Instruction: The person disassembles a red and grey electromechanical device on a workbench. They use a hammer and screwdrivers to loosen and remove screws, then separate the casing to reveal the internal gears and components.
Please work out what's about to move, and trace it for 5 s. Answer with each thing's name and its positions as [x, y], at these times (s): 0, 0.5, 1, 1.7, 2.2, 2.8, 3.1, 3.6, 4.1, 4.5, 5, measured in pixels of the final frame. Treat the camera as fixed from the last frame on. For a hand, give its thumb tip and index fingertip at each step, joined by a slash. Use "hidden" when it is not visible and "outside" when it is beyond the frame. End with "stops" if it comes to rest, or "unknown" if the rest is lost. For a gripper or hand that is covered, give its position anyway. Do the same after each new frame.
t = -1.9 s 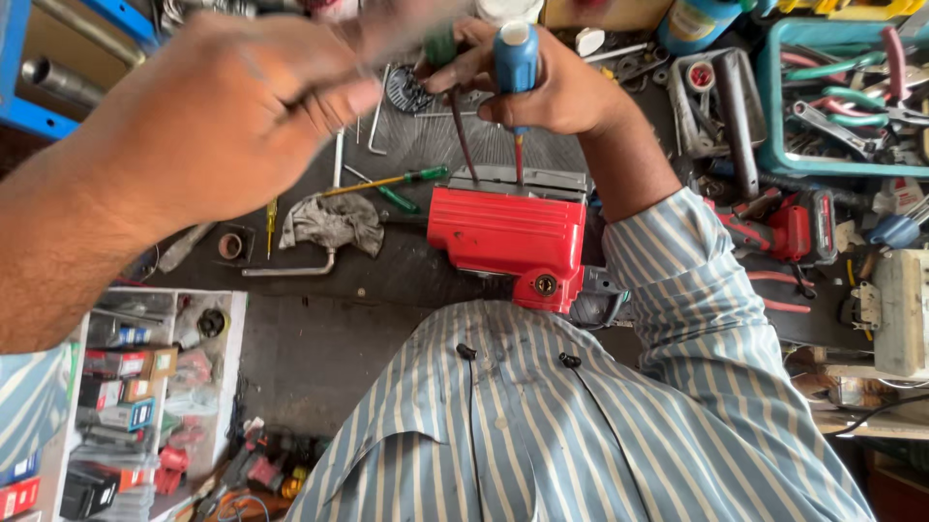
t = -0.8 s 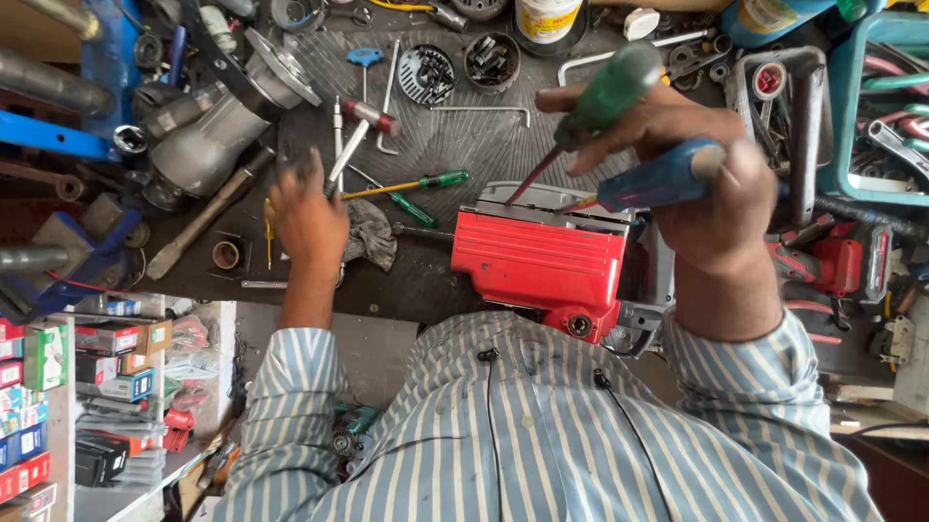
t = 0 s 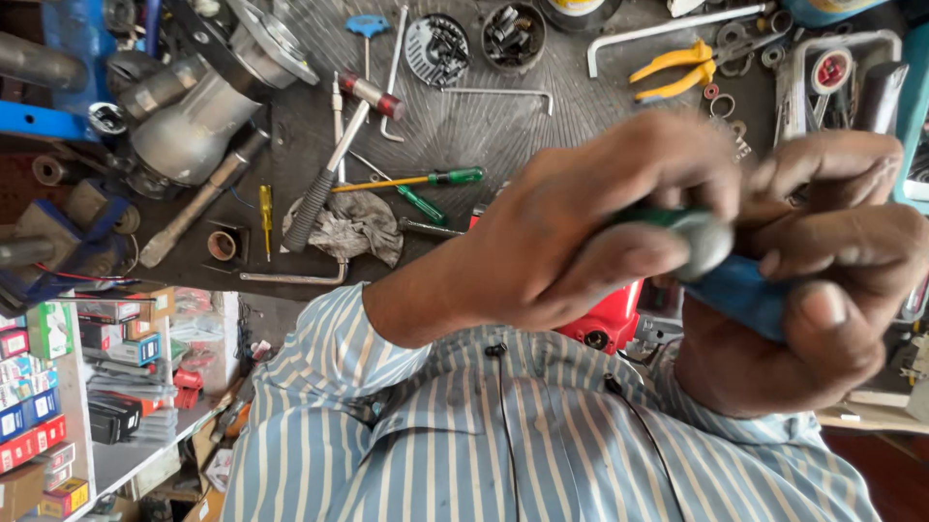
red-headed mallet hammer: [331, 162] [331, 162] [331, 162] [331, 162] [290, 153] [246, 307] [436, 299] [608, 299] [562, 304] [569, 340] [572, 350]
long dark green-handled screwdriver: [653, 235] [418, 234] [493, 103] [414, 108] stops
blue-handled screwdriver: [733, 290] [725, 263] [734, 270] [725, 244] [714, 243] [688, 242] [659, 230] [642, 233] [661, 232] [660, 260] [649, 281]
green screwdriver with yellow shaft: [406, 181] [406, 181] [406, 181] [406, 181] [356, 146] [377, 189] stops
dirty white rag: [348, 228] [348, 228] [348, 228] [348, 228] [311, 192] [286, 178] stops
left hand: [673, 202]/[737, 170] [373, 270]/[467, 198] [534, 138]/[531, 96] [324, 138]/[321, 112] [257, 188]/[252, 142] [225, 414]/[196, 220] [395, 403]/[500, 336] [392, 431]/[524, 351] [399, 415]/[506, 351] [415, 430]/[541, 373] [395, 432]/[519, 382]
right hand: [841, 277]/[781, 247] [843, 264]/[750, 305] [809, 260]/[714, 293] [847, 272]/[727, 244] [631, 237]/[679, 249] [604, 239]/[660, 259] [582, 235]/[622, 250] [587, 243]/[603, 211] [587, 235]/[618, 248] [593, 258]/[603, 198] [588, 289]/[614, 257]

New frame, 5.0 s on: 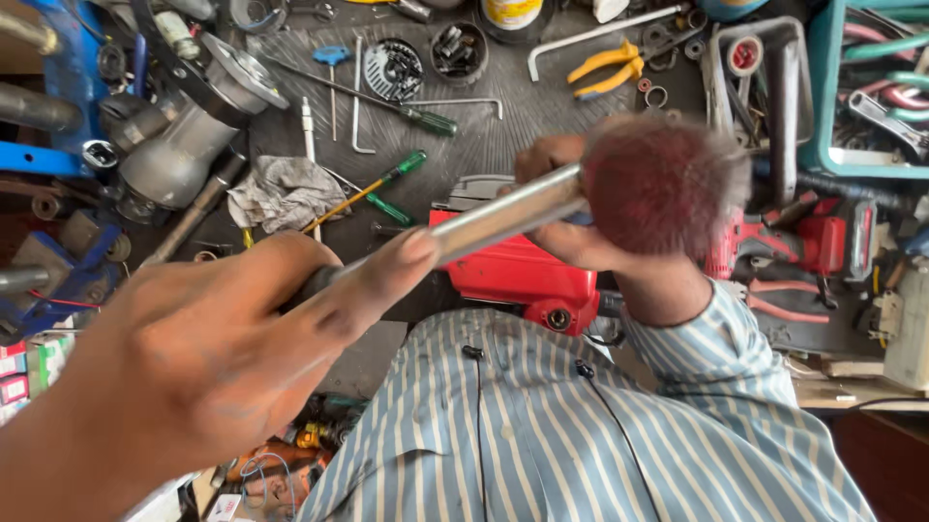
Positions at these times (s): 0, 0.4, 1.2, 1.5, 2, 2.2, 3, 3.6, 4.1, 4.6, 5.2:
red-headed mallet hammer: [464, 235] [268, 229] [350, 281] [339, 252] [337, 246] [319, 256] [305, 259] [300, 254] [301, 254] [218, 245] [22, 158]
long dark green-handled screwdriver: [370, 99] [370, 99] [363, 78] outside [343, 341] [230, 300] [143, 258] [163, 276] [200, 274] [361, 213] [361, 200]
blue-handled screwdriver: [578, 218] [556, 197] stops
left hand: [330, 331]/[408, 248] [300, 270]/[236, 180] [343, 300]/[330, 266] [338, 280]/[326, 252] [326, 277]/[324, 243] [313, 289]/[310, 255] [295, 297]/[289, 257] [292, 292]/[286, 254] [294, 292]/[288, 248] [148, 348]/[61, 305] [4, 389]/outside
right hand: [522, 229]/[541, 195] [624, 155]/[609, 109] [448, 127]/[447, 94] outside [461, 463]/[485, 414] [350, 359]/[425, 338] [318, 262]/[364, 190] [315, 296]/[349, 212] [329, 289]/[357, 207] [366, 187]/[382, 168] [332, 167]/[368, 170]

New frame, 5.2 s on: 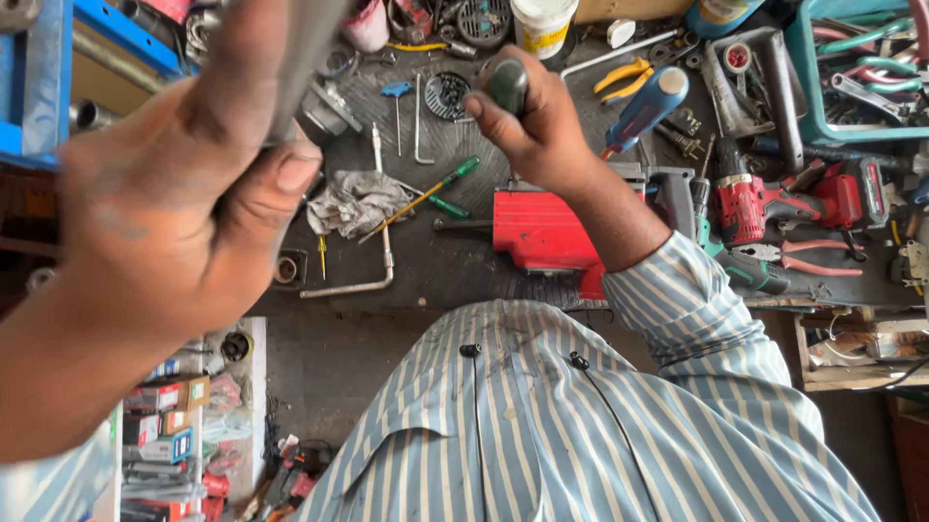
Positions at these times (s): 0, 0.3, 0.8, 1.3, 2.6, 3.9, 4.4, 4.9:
red-headed mallet hammer: [305, 58] [241, 49] [385, 55] [446, 92] [383, 207] stops
long dark green-handled screwdriver: [507, 104] [500, 94] [504, 84] [508, 74] hidden [526, 39] [517, 23] [504, 23]
blue-handled screwdriver: [636, 119] [636, 119] [636, 119] [636, 119] [676, 123] [667, 107] [591, 112] [632, 104]
left hand: [328, 168]/[323, 51] [322, 141]/[304, 10] [350, 151]/[355, 30] [366, 165]/[387, 44] [532, 19]/[538, 71] [533, 72]/[537, 103] [494, 31]/[499, 78] [499, 40]/[506, 80]
right hand: [467, 104]/[491, 107] [462, 95]/[483, 92] [470, 80]/[491, 81] [476, 80]/[495, 78] [687, 70]/[664, 116] [726, 30]/[691, 85] [574, 57]/[592, 77] [641, 48]/[620, 82]

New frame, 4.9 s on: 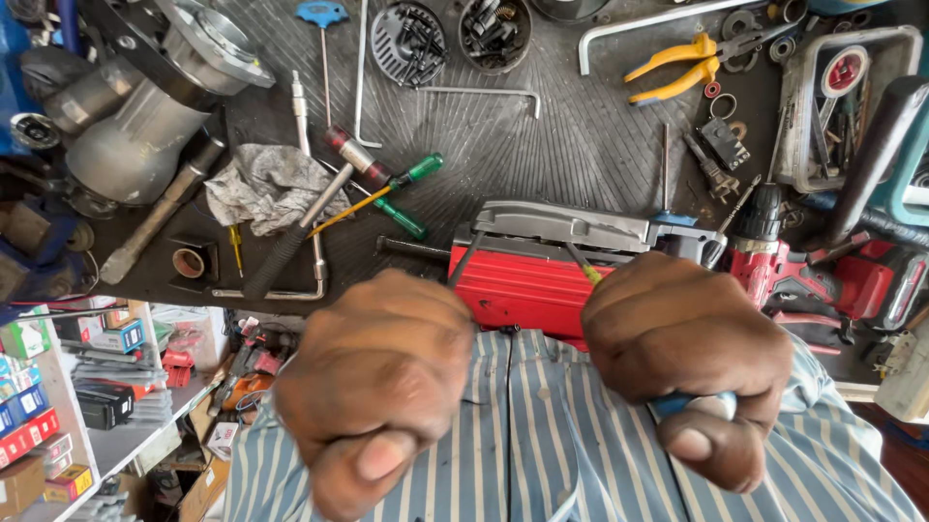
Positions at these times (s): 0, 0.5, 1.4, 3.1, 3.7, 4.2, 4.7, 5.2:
red-headed mallet hammer: [312, 213] [312, 213] [323, 202] [329, 251] [267, 181] [314, 199] [269, 215] [465, 265]
long dark green-handled screwdriver: [454, 280] [483, 305] [526, 342] [496, 301] [495, 341] stops
blue-handled screwdriver: [646, 355] [695, 366] [676, 349] [676, 349] [676, 349] [691, 372] [650, 382] [620, 267]
left hand: [414, 478]/[435, 446] [586, 389]/[579, 380] [297, 236]/[275, 210] outside/[123, 513] [255, 259]/[225, 248] [309, 228]/[295, 215] [281, 234]/[289, 226] outside
right hand: [681, 440]/[633, 406] [749, 458]/[675, 372] [531, 415]/[515, 322] [453, 303]/[472, 292] [444, 365]/[481, 317] [654, 465]/[703, 429] [578, 370]/[636, 407] [572, 330]/[607, 346]

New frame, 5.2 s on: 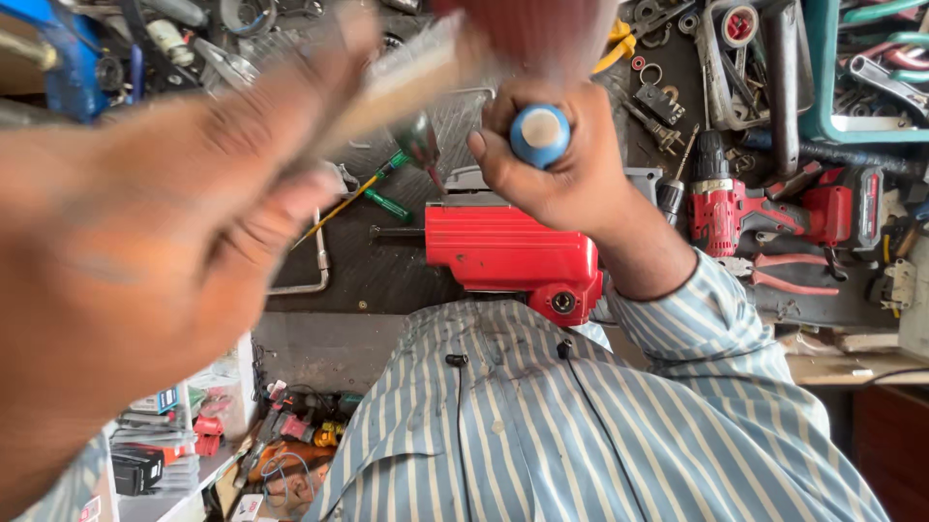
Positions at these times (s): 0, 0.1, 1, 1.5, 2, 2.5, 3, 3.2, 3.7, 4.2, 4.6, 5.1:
red-headed mallet hammer: [385, 94] [195, 55] [315, 208] [331, 208] stops
long dark green-handled screwdriver: [421, 148] [421, 148] [421, 148] [395, 129] [365, 106] [362, 127] [386, 166] [387, 180] [388, 129] [396, 111] [402, 96] [411, 76]
blue-handled screwdriver: [539, 136] [532, 125] [562, 181] [589, 208] [522, 203] [519, 213] [516, 205] [515, 210] [548, 197] [619, 185] [607, 203] [616, 170]
left hand: [318, 191]/[317, 86] [356, 197]/[385, 84] [308, 204]/[290, 159] [399, 162]/[416, 184] [388, 179]/[398, 207] [359, 229]/[389, 255] [399, 282]/[395, 280] [405, 303]/[397, 301] [415, 223]/[418, 224] [432, 163]/[429, 175] [425, 151]/[427, 184] [416, 161]/[428, 185]
right hand: [476, 140]/[510, 155] [472, 141]/[507, 152] [531, 125]/[520, 182] [546, 140]/[532, 194] [530, 226]/[522, 260] [530, 262]/[519, 286] [489, 240]/[517, 269] [482, 254]/[514, 275] [602, 230]/[573, 259] [772, 178]/[664, 204] [646, 168]/[587, 217] [686, 121]/[590, 198]

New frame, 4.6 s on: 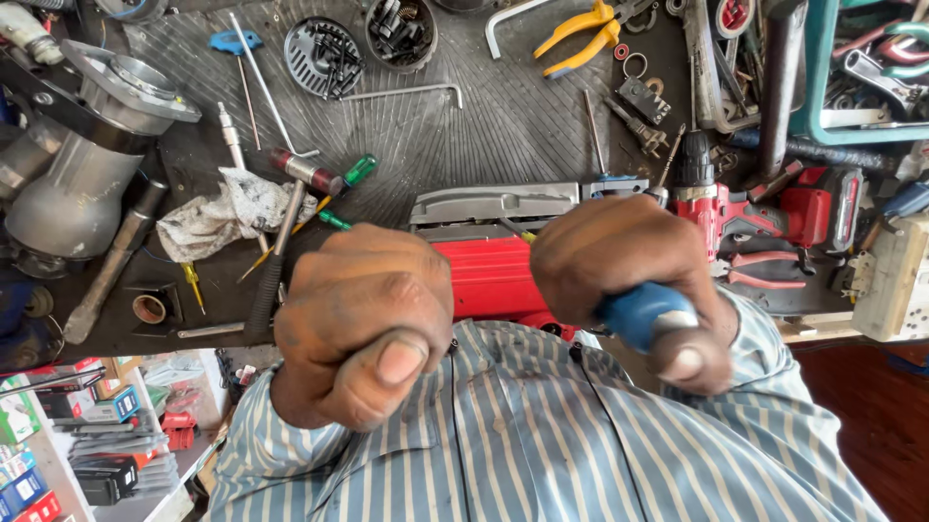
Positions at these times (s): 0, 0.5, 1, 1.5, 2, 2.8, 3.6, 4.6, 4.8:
long dark green-handled screwdriver: [375, 215] [386, 194] [386, 188] [407, 194] [422, 188] [431, 183] [358, 297] [370, 181] [357, 198]
blue-handled screwdriver: [617, 302] [627, 269] [572, 244] [570, 313] [560, 265] [595, 174] [501, 309] [374, 254] [352, 255]
red and grey power tool: [508, 261] [508, 261] [508, 261] [508, 261] [508, 261] [504, 266] [516, 272] [580, 273] [546, 270]
left hand: [425, 334]/[424, 343] [418, 369]/[428, 354] [418, 359]/[429, 346] [419, 341]/[434, 339] [403, 324]/[418, 318] [400, 294]/[371, 259] [421, 265]/[414, 271] [498, 297]/[512, 244] [466, 392]/[492, 299]
right hand: [695, 362]/[601, 332] [748, 320]/[604, 315] [684, 284]/[549, 276] [741, 395]/[562, 316] [567, 345]/[532, 233] [618, 259]/[657, 231] [610, 281]/[634, 249] [535, 400]/[545, 382] [501, 400]/[513, 381]

